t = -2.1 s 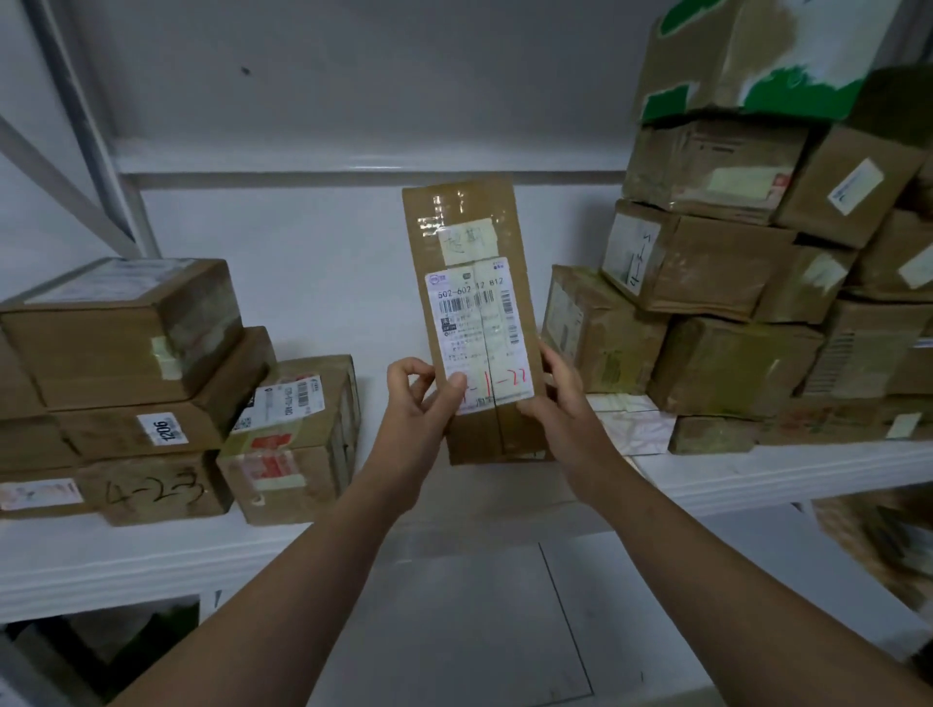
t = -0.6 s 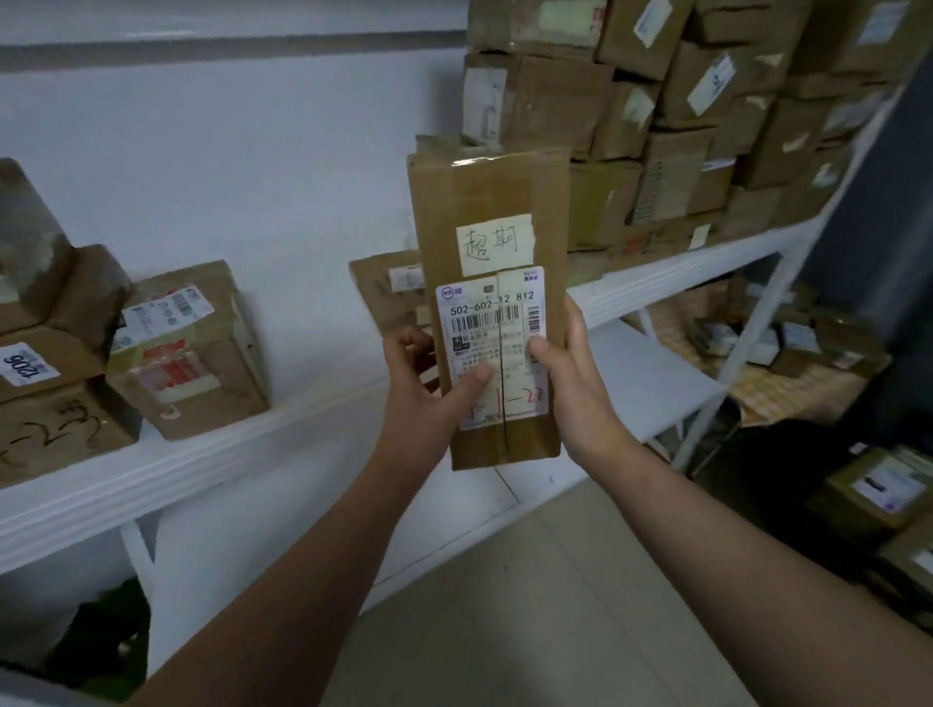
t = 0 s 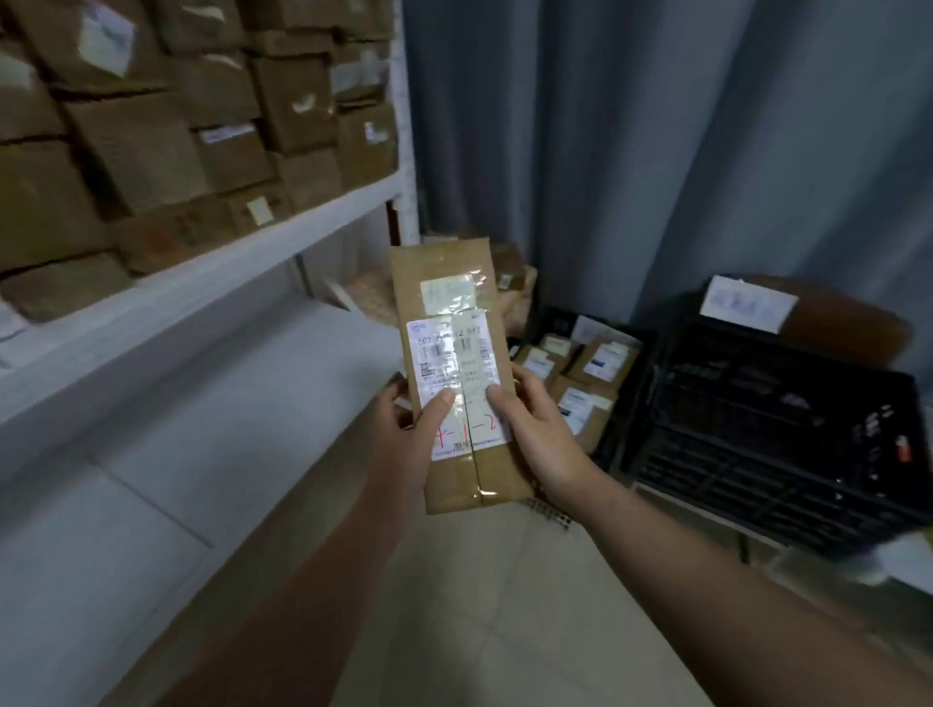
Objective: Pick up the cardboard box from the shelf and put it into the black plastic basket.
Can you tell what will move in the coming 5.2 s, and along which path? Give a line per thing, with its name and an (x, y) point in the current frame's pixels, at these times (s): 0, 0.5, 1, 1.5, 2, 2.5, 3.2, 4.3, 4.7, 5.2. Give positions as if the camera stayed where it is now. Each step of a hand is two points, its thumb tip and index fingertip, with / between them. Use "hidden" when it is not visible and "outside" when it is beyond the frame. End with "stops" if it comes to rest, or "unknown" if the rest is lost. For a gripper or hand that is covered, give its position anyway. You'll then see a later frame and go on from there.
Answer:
long taped cardboard box with sticky note and red writing: (459, 375) (560, 361) (546, 327) (559, 352) (541, 345) (535, 340) stops
left hand: (451, 393)/(431, 382) (546, 362)/(547, 365) (537, 321)/(526, 326) (548, 355)/(548, 344) (524, 343)/(527, 344) (519, 340)/(516, 341) (521, 264)/(513, 260) (133, 27)/outside outside outside
right hand: (487, 384)/(493, 362) (589, 370)/(588, 368) (561, 342)/(562, 337) (567, 370)/(576, 361) (548, 358)/(559, 340) (529, 351)/(551, 332) (557, 273)/(562, 264) (200, 14)/outside outside outside

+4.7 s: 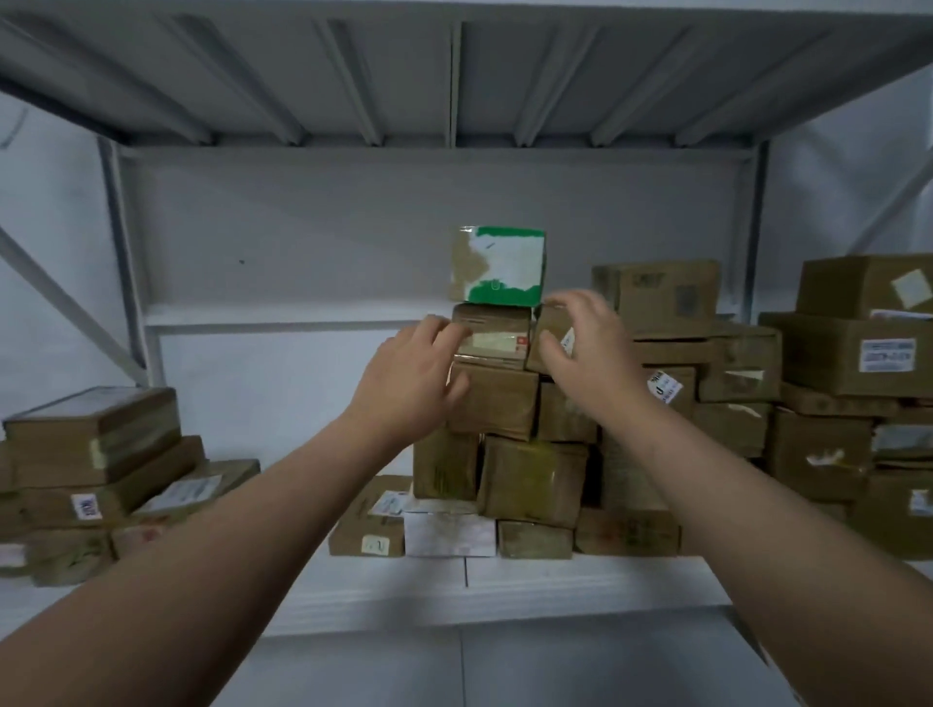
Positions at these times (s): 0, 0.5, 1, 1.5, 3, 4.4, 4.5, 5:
green and white cardboard box: (499, 265) (499, 266) (484, 225) (388, 259) (283, 448) outside outside outside
left hand: (472, 359)/(468, 316) (477, 242)/(438, 191) (445, 222)/(439, 231) (359, 300)/(332, 244) (225, 456)/(232, 419) outside outside outside
right hand: (544, 328)/(544, 292) (514, 244)/(546, 200) (516, 229)/(525, 232) (415, 295)/(429, 266) (291, 458)/(306, 420) outside outside outside

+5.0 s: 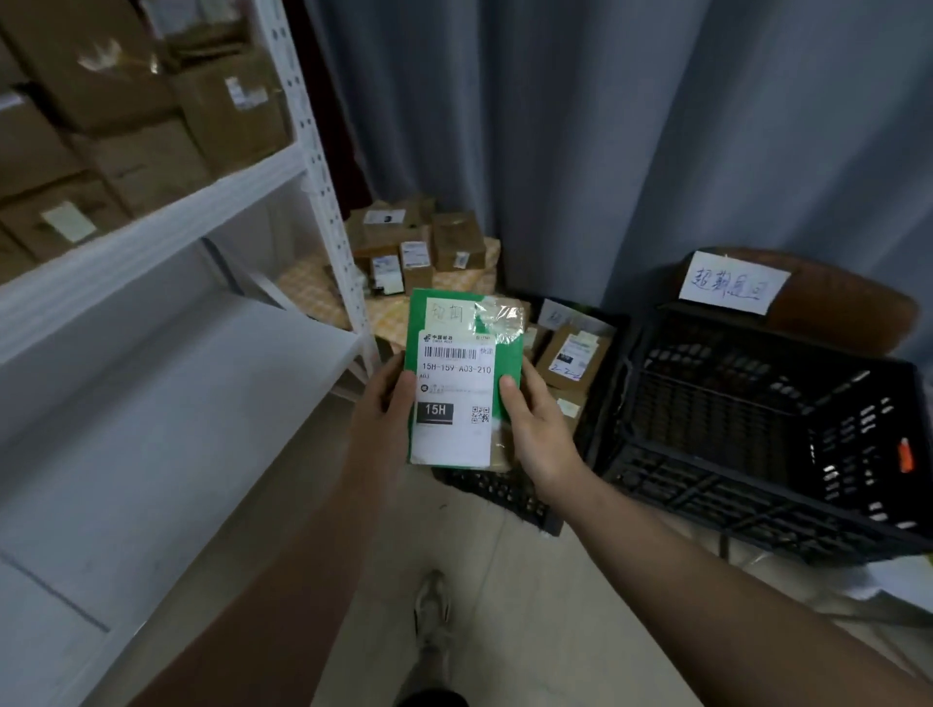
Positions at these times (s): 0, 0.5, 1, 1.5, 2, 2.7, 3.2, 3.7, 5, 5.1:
green and white cardboard box: (465, 379) (518, 342) (576, 336) (580, 339) (595, 338) (584, 347) (584, 347) hidden hidden hidden
left hand: (412, 374)/(413, 350) (503, 324)/(499, 306) (556, 322)/(552, 315) (557, 327)/(556, 321) (570, 330)/(570, 319) (550, 235)/(543, 221) (457, 133)/(431, 94) outside unknown
right hand: (502, 380)/(510, 349) (542, 338)/(558, 340) (588, 334)/(613, 319) (569, 336)/(597, 318) (580, 333)/(615, 319) (601, 241)/(616, 223) (515, 142)/(517, 103) outside unknown

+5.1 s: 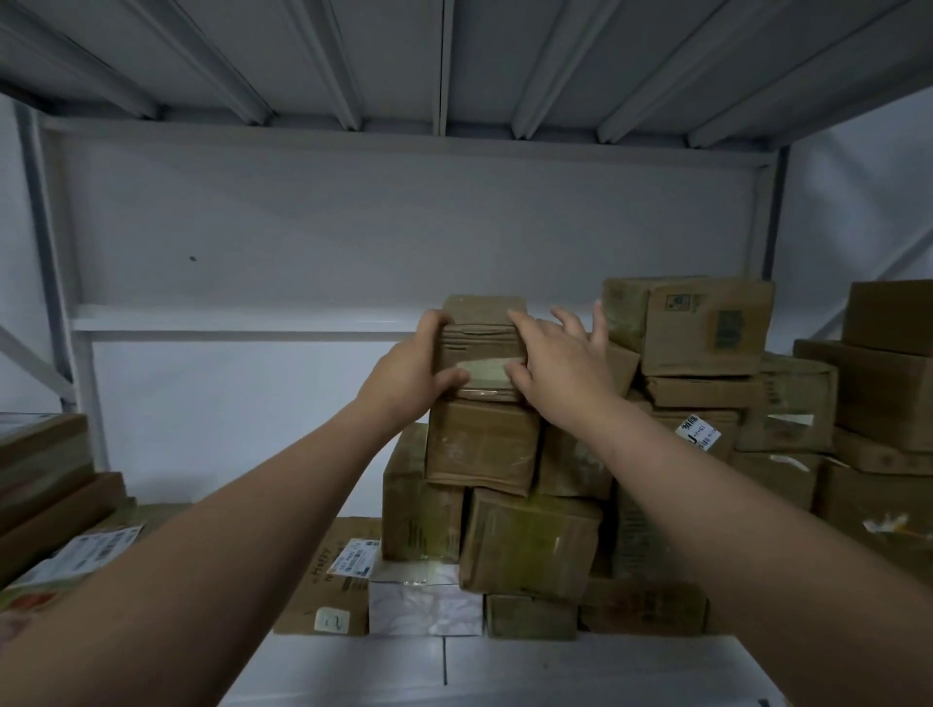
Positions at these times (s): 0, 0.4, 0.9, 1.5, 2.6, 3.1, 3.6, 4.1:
small worn cardboard box with 070 label: (483, 347) (380, 285) (221, 347) (56, 406) outside outside outside outside
left hand: (467, 368)/(449, 319) (413, 322)/(342, 295) (173, 354)/(264, 379) (99, 435)/(126, 393) (12, 539)/(41, 498) (37, 557)/(46, 516) (213, 617)/(233, 576) (331, 652)/(325, 604)
right hand: (505, 350)/(511, 299) (429, 335)/(421, 281) (237, 372)/(346, 315) (145, 436)/(214, 358) (59, 549)/(103, 489) (87, 564)/(132, 511) (303, 618)/(310, 580) (358, 650)/(361, 620)

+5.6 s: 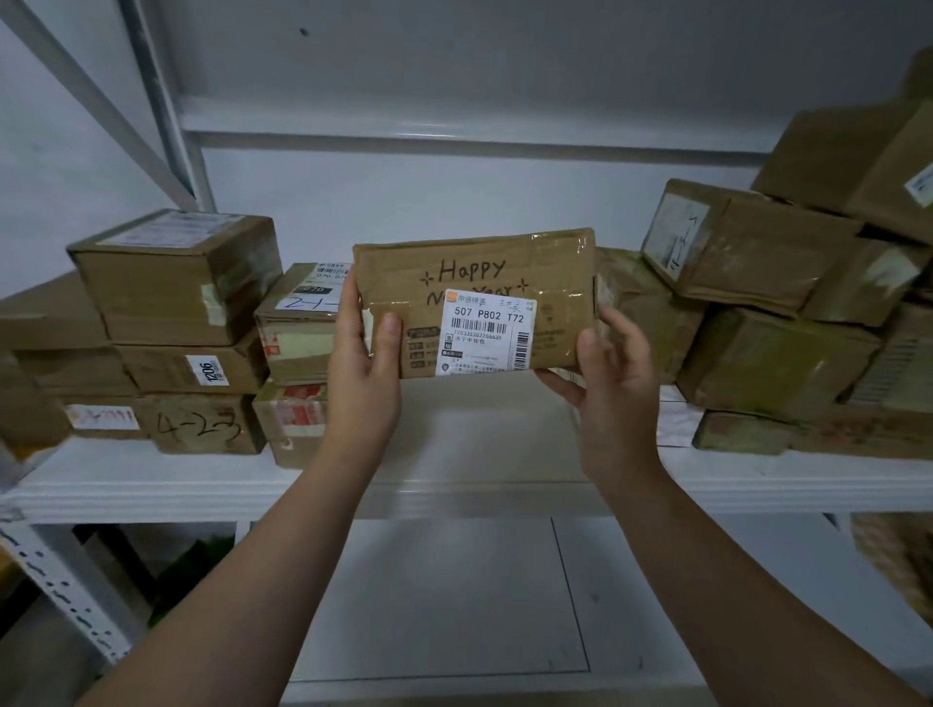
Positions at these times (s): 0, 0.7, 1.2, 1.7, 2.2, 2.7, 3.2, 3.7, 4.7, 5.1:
flat Happy New Year cardboard box: (475, 303) (438, 289) (363, 280) (326, 278) (292, 279) stops
cardboard box marked 4-1-15 in red: (853, 168) (853, 168) (853, 168) (853, 168) (853, 168) (853, 168) outside outside outside outside
left hand: (388, 313)/(358, 263) (423, 398)/(391, 278) (325, 328)/(321, 294) (323, 355)/(293, 275) (380, 339)/(363, 273) (653, 330)/(647, 267) outside outside/(894, 65) outside (875, 56)/(783, 23)
right hand: (585, 330)/(595, 304) (547, 280)/(549, 292) (391, 256)/(398, 269) (351, 276)/(343, 270) (430, 311)/(414, 285) (750, 289)/(748, 264) outside outside outside outside

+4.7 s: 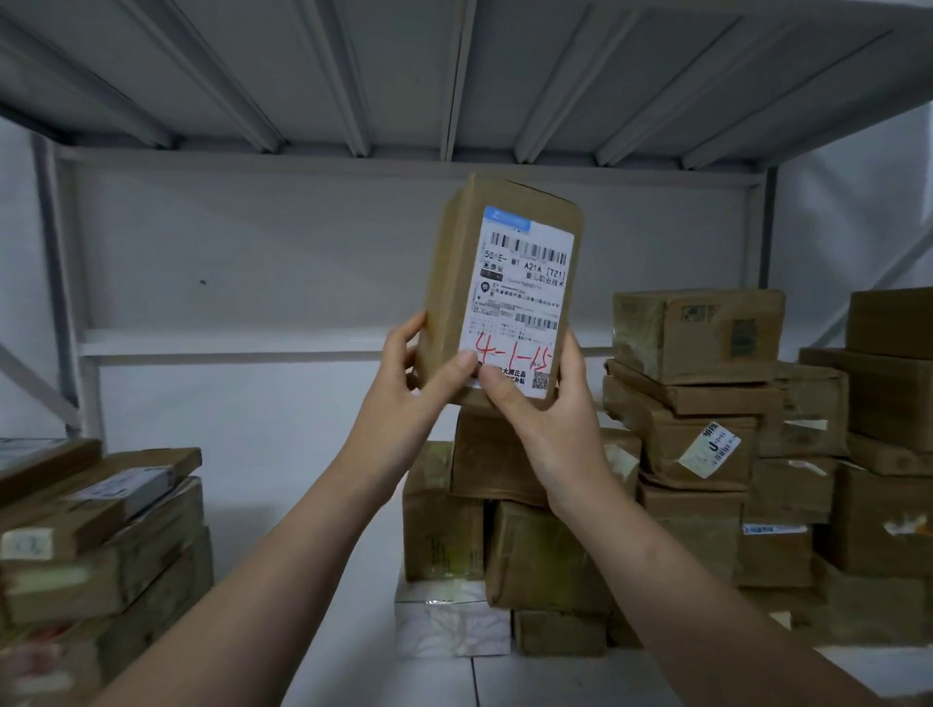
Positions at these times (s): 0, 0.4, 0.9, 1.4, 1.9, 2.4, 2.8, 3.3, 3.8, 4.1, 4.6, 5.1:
cardboard box marked 4-1-15 in red: (500, 289) (453, 290) (360, 318) (268, 469) (250, 601) (239, 593) (224, 575) (217, 600) stops
cardboard box marked 4-3-5 in blue: (496, 455) (496, 455) (496, 455) (496, 455) (496, 455) (496, 455) (496, 455) (496, 455) (503, 439) (493, 387) (421, 369) (350, 389)
left hand: (474, 341)/(441, 306) (408, 356)/(400, 322) (277, 376)/(330, 368) (226, 562)/(227, 492) (175, 677)/(210, 613) (178, 698)/(209, 628) (217, 621)/(224, 592) (426, 534)/(420, 478) (491, 441)/(461, 410) (406, 423)/(439, 417) (393, 464)/(373, 426) (298, 498)/(265, 426)
right hand: (486, 365)/(527, 311) (493, 347)/(507, 301) (413, 375)/(415, 330) (257, 494)/(303, 456) (210, 667)/(248, 596) (240, 649)/(252, 587) (298, 596)/(294, 548) (490, 510)/(498, 464) (526, 447)/(533, 403) (522, 422)/(528, 405) (468, 432)/(481, 394) (347, 471)/(385, 405)

